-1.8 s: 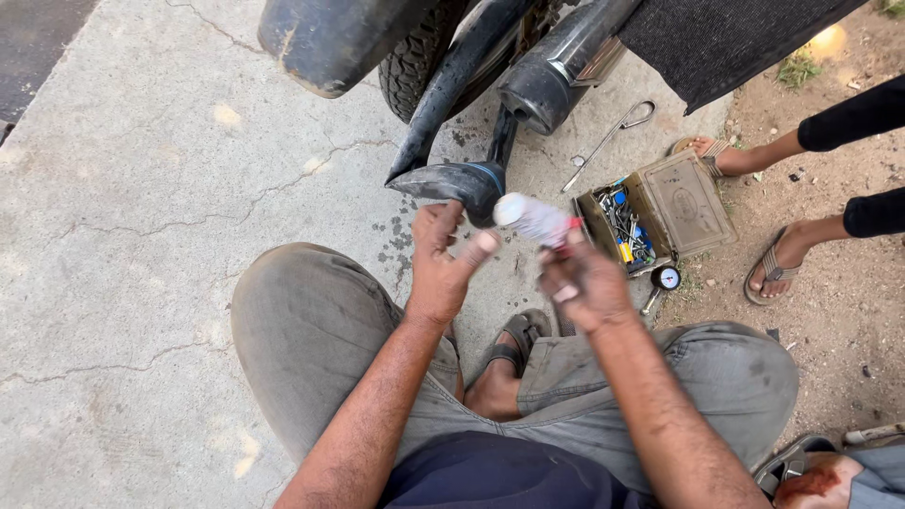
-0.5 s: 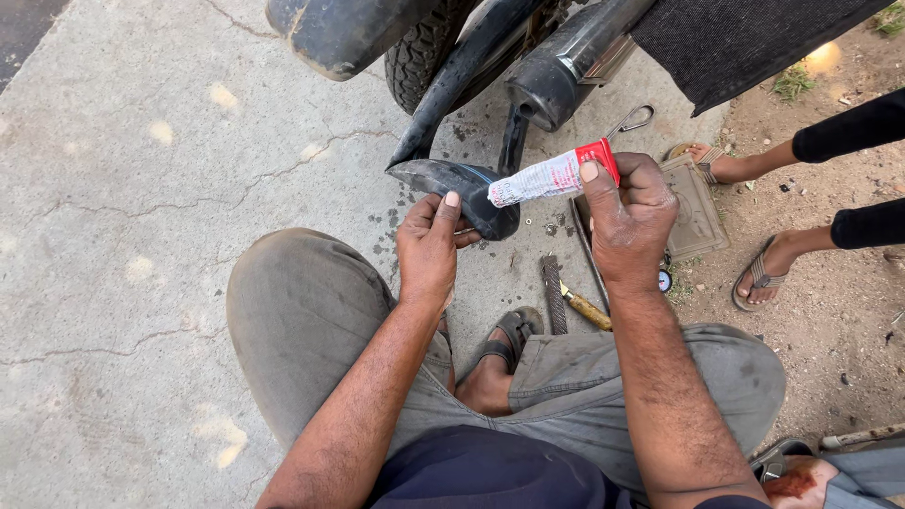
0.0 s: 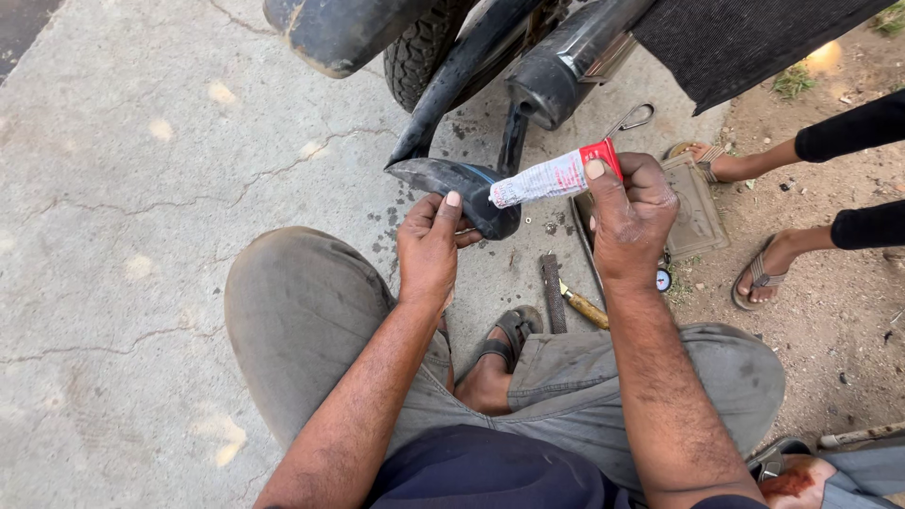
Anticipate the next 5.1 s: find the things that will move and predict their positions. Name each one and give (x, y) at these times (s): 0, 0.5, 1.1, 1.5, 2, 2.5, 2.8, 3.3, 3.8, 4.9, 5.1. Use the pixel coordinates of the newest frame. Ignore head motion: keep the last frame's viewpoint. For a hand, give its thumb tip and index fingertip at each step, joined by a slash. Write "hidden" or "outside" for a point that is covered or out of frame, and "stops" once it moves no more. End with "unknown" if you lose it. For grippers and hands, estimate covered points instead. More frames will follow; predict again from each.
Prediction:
white and red glue tube: (553, 177) (550, 179) (545, 185) (544, 177) (578, 201) (472, 251) (472, 246) (484, 246) stops
small black tube cap: hidden hidden hidden hidden hidden hidden hidden (548, 230) hidden hidden (501, 233)
left hand: (451, 196)/(465, 206) (452, 197)/(466, 206) (451, 196)/(467, 205) (454, 197)/(468, 206) (460, 204)/(466, 202) (512, 240)/(480, 197) (499, 246)/(473, 196) (497, 249)/(471, 196) stops
right hand: (590, 170)/(593, 174) (588, 170)/(591, 172) (578, 177)/(582, 176) (581, 168)/(584, 170) (623, 193)/(609, 196) (514, 267)/(494, 275) (509, 285)/(500, 278) (558, 210)/(542, 202) (508, 223)/(502, 202) (506, 250)/(510, 211) (509, 251)/(515, 210)

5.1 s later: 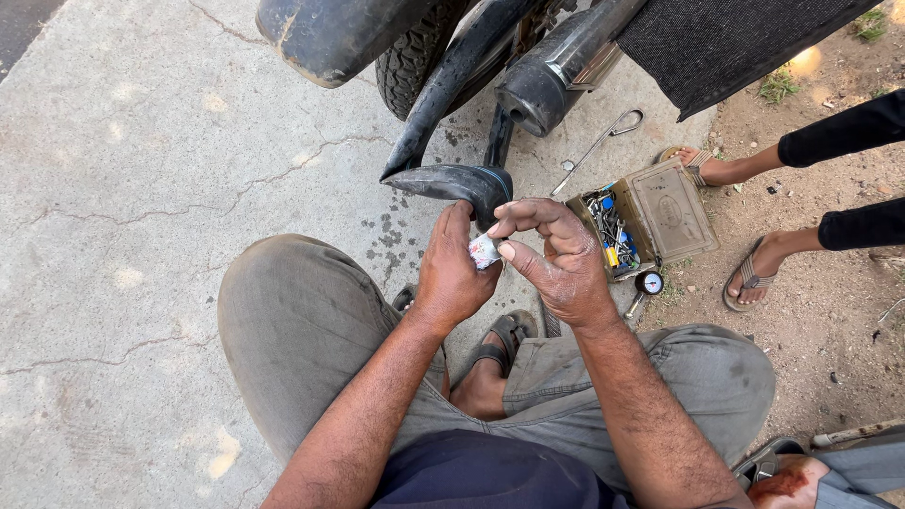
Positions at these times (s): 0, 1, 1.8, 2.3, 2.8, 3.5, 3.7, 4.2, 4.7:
white and red glue tube: (484, 252) (483, 248) (461, 235) (458, 236) (444, 243) (615, 223) (653, 212) (563, 189) (551, 181)
small black tube cap: (495, 235) (501, 234) (468, 219) (462, 219) (420, 211) (557, 245) (599, 222) hidden hidden
left hand: (496, 255)/(467, 200) (496, 254)/(467, 200) (474, 243)/(454, 201) (473, 243)/(455, 203) (470, 238)/(456, 202) (445, 198)/(458, 204) (442, 193)/(461, 202) (469, 205)/(478, 192) (476, 206)/(484, 199)
right hand: (503, 253)/(509, 212) (490, 250)/(504, 226) (584, 235)/(558, 243) (581, 224)/(567, 221) (508, 251)/(479, 289) (674, 216)/(652, 204) (663, 213)/(643, 198) (529, 209)/(541, 181) (513, 203)/(523, 181)

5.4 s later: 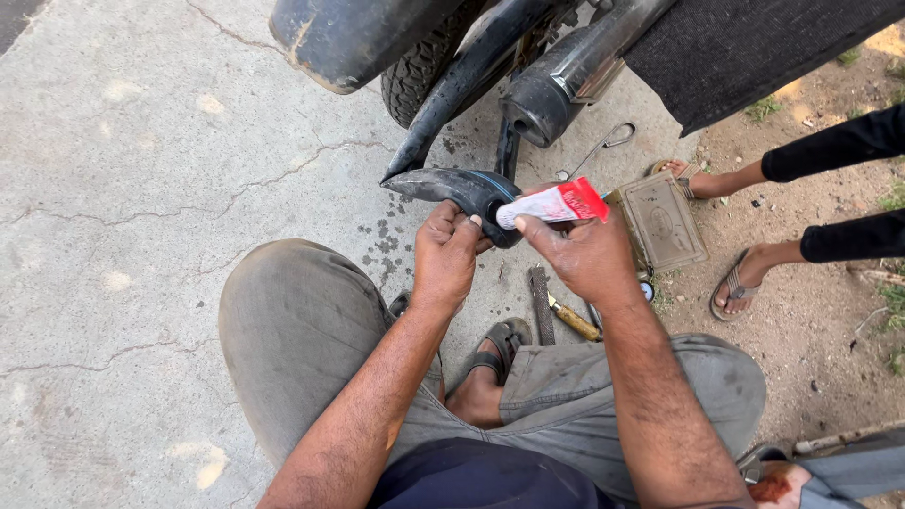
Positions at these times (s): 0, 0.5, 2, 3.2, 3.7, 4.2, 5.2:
left hand: (477, 215)/(487, 205) (481, 218)/(489, 211) (473, 219)/(481, 219) (468, 216)/(477, 215) (471, 219)/(477, 222) (468, 218)/(476, 215) (469, 222)/(476, 225)

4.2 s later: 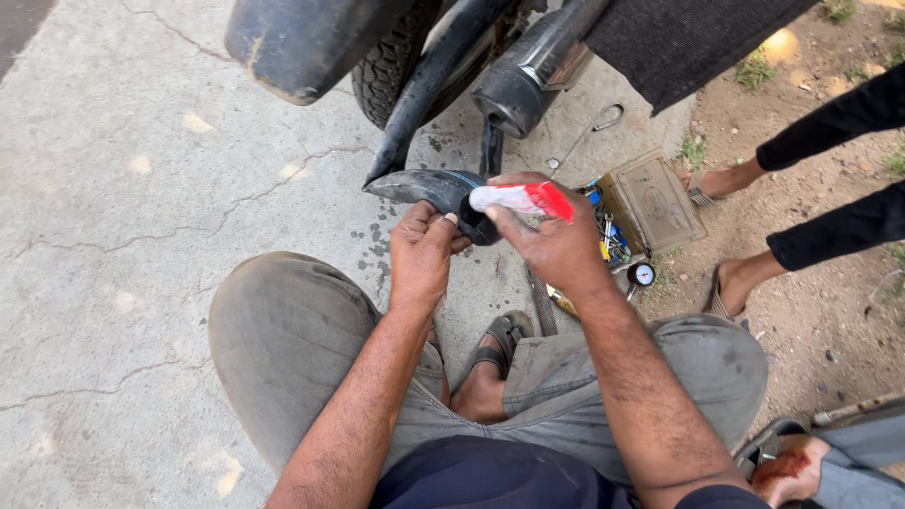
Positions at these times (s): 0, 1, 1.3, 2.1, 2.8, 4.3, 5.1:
white and red glue tube: (522, 199) (535, 188) (539, 194) (537, 198) (509, 201) (540, 191) (545, 195)
right hand: (488, 219)/(494, 191) (499, 209)/(502, 185) (503, 214)/(509, 191) (503, 219)/(509, 196) (490, 217)/(497, 196) (504, 216)/(511, 201) (509, 209)/(513, 196)

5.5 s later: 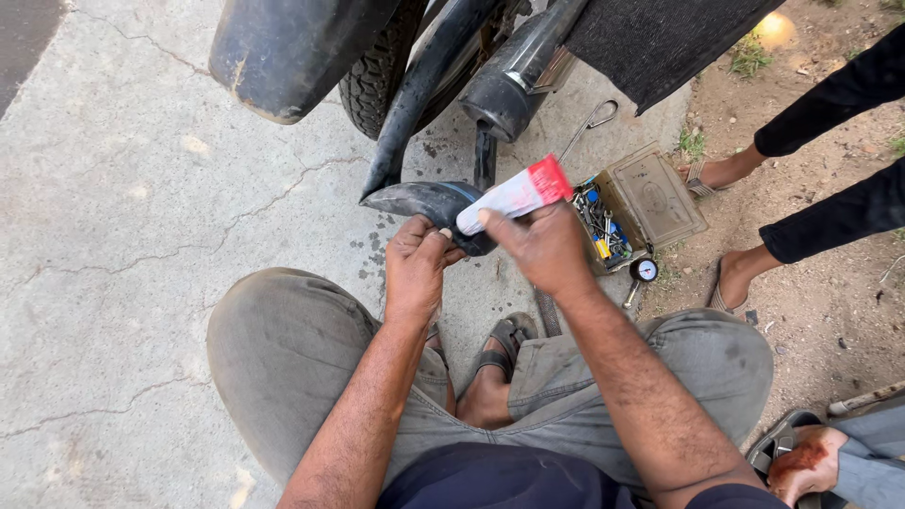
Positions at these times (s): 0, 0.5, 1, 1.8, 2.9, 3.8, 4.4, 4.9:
white and red glue tube: (513, 198) (500, 202) (497, 205) (519, 198) (620, 185) (620, 185) hidden hidden
black rubber inner tube: (431, 201) (428, 201) (424, 202) (429, 197) (459, 202) (456, 189) (437, 189) (425, 194)
small toolbox with hinged lid: (632, 208) (632, 208) (632, 208) (632, 208) (632, 208) (617, 200) (592, 211) (592, 211)
round blue and black patch: hidden hidden hidden hidden hidden (681, 216) (547, 199) (513, 218)
left hand: (443, 227)/(451, 228) (442, 228)/(453, 226) (441, 229)/(448, 229) (438, 224)/(446, 226) (437, 216)/(448, 211) (439, 210)/(452, 200) (478, 242)/(459, 219) (492, 261)/(465, 219)
right hand: (490, 211)/(494, 203) (480, 220)/(491, 205) (480, 224)/(492, 207) (488, 221)/(495, 209) (621, 216)/(624, 214) (693, 207)/(693, 211) (564, 196)/(559, 190) (522, 220)/(524, 201)

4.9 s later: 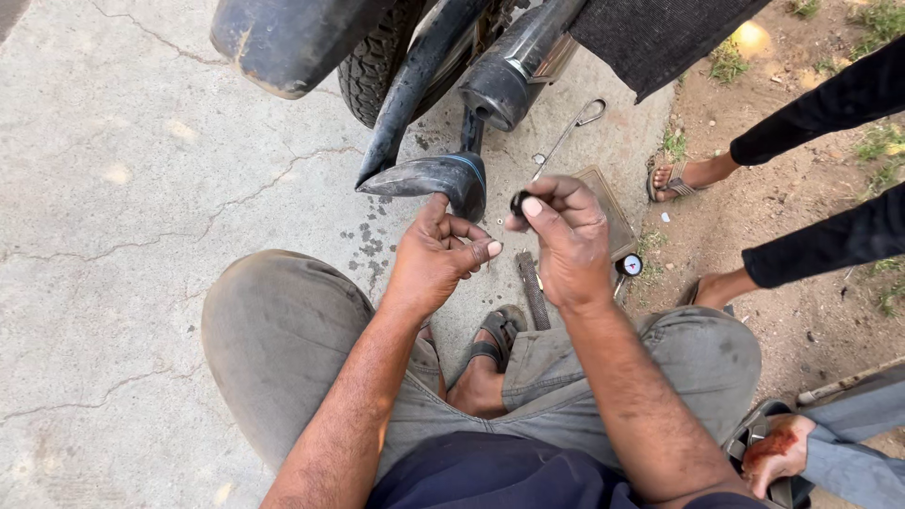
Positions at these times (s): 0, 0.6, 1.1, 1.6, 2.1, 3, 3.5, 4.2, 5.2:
black rubber inner tube: (431, 178) (438, 176) (441, 176) (438, 176) (434, 175) (449, 186) (438, 180) stops
round blue and black patch: (520, 204) (537, 231) (539, 222) (533, 217) (530, 216) (525, 222) (523, 228) (506, 237) (502, 236)
left hand: (498, 246)/(469, 205) (491, 243)/(466, 190) (473, 231)/(449, 187) (476, 224)/(462, 188) (488, 232)/(441, 187) (491, 252)/(475, 200) (492, 235)/(473, 203) (494, 239)/(463, 191) (488, 237)/(466, 203)
right hand: (530, 205)/(532, 187) (551, 232)/(549, 219) (551, 224)/(550, 211) (544, 219)/(545, 205) (543, 218)/(541, 206) (537, 224)/(538, 207) (538, 230)/(531, 215) (521, 236)/(514, 226) (516, 237)/(513, 223)

